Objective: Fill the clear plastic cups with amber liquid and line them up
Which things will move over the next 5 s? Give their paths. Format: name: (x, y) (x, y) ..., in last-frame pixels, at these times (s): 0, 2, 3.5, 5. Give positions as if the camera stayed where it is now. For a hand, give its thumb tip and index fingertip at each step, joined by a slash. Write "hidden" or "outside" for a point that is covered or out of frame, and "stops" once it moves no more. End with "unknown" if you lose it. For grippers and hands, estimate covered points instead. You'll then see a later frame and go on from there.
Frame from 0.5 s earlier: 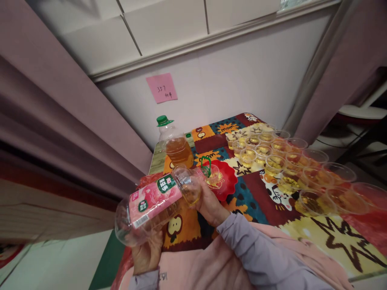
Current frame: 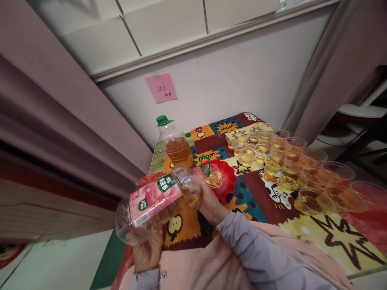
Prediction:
large plastic bottle with pink label: (160, 202) (161, 202) (160, 202) (155, 214)
left hand: (128, 228)/(140, 205) (133, 226)/(141, 205) (130, 227)/(140, 207) (156, 238)/(133, 210)
right hand: (196, 175)/(185, 180) (197, 175)/(185, 179) (197, 175)/(186, 179) (209, 176)/(211, 163)

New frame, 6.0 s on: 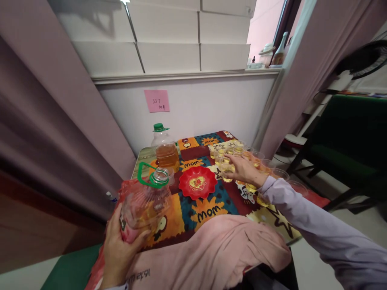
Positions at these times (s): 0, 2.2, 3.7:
large plastic bottle with pink label: (145, 206) (154, 215) (157, 202)
clear plastic cup: (226, 168) hidden (234, 175)
left hand: (147, 224)/(121, 203) (154, 239)/(119, 215) (158, 221)/(134, 200)

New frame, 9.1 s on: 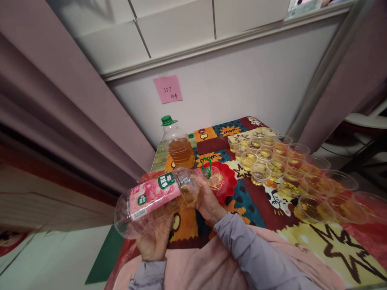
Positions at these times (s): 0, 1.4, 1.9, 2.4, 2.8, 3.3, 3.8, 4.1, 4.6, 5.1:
large plastic bottle with pink label: (160, 199) (160, 199) (160, 200) (161, 200) (161, 199) (163, 198) (167, 202) (158, 205) (154, 205) (159, 201)
right hand: (197, 176)/(187, 177) (196, 176)/(187, 177) (196, 176)/(187, 177) (196, 176)/(186, 178) (197, 175)/(186, 178) (195, 178)/(188, 175) (175, 199)/(178, 187) (161, 225)/(167, 192) (213, 169)/(214, 165) (209, 181)/(209, 169)

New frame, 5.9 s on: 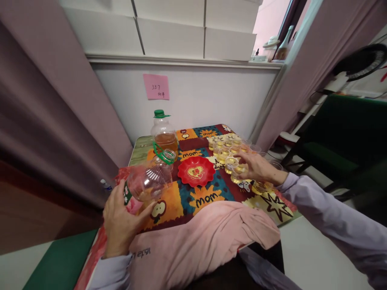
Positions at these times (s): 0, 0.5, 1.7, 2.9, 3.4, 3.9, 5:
large plastic bottle with pink label: (149, 181) (146, 185) (147, 185) (155, 181) (164, 181) (159, 181) (148, 186)
clear plastic cup: (241, 169) (240, 173) (239, 178) stops
left hand: (153, 198)/(124, 179) (150, 198)/(120, 179) (149, 204)/(119, 185) (155, 199)/(131, 178) (159, 199)/(139, 175) unknown
right hand: (237, 174)/(233, 158) (238, 179)/(237, 164) (169, 167)/(170, 168) (181, 179)/(183, 171) (174, 174)/(173, 165) (178, 168)/(175, 164) (184, 164)/(176, 168)

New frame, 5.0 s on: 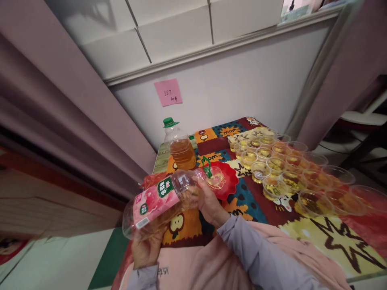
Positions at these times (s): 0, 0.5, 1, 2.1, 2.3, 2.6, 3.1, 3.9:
left hand: (141, 220)/(145, 208) (140, 225)/(144, 209) (138, 225)/(145, 208) (135, 222)/(141, 203) (136, 222)/(143, 203) (134, 226)/(143, 204) (135, 226)/(144, 204) (136, 229)/(144, 204)

